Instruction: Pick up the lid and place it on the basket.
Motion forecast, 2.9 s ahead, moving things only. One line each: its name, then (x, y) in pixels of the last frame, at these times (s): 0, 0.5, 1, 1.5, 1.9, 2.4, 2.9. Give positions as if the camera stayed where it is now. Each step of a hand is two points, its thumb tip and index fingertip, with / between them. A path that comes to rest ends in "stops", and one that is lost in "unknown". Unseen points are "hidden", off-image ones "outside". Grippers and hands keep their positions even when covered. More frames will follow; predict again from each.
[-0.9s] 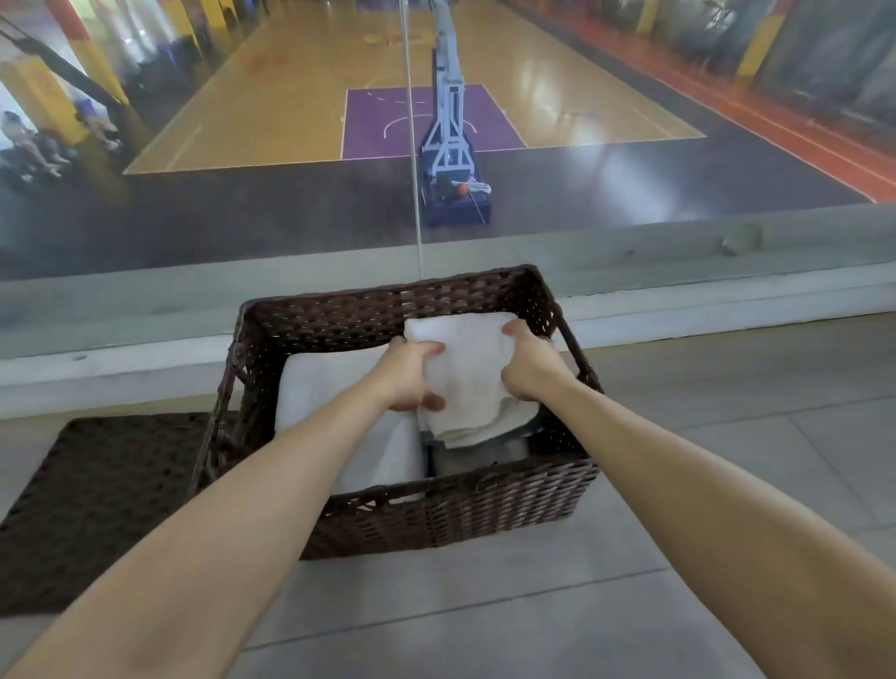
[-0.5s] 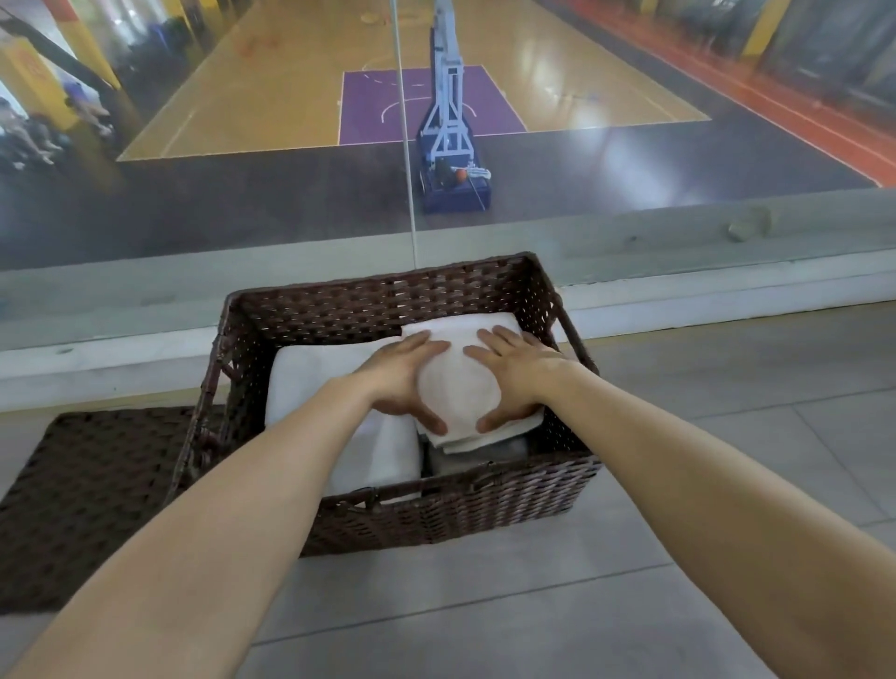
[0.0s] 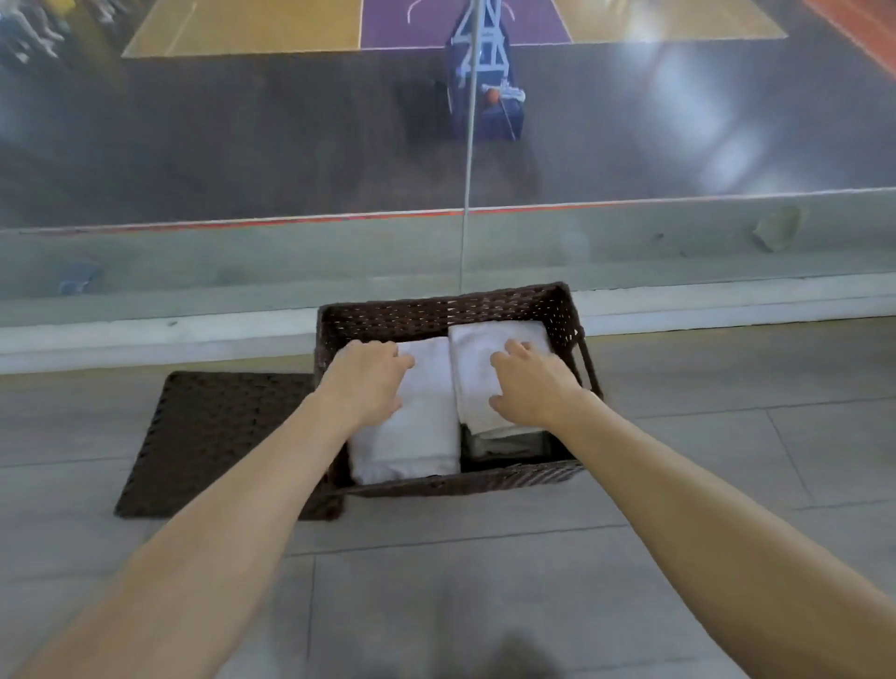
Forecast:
brown woven basket lid: (228, 442) (228, 442) (228, 442) (228, 442) (114, 456) (204, 323) (455, 352)
left hand: (404, 394)/(406, 362) outside (67, 535)/(89, 514) (188, 503)/(138, 458) (73, 526)/(33, 501) (133, 420)/(109, 376) (384, 430)/(319, 404)
right hand: (494, 391)/(501, 367) (251, 466)/(270, 456) (220, 514)/(246, 498) (272, 501)/(354, 478) (195, 525)/(288, 497) (324, 400)/(460, 400) (530, 403)/(618, 399)

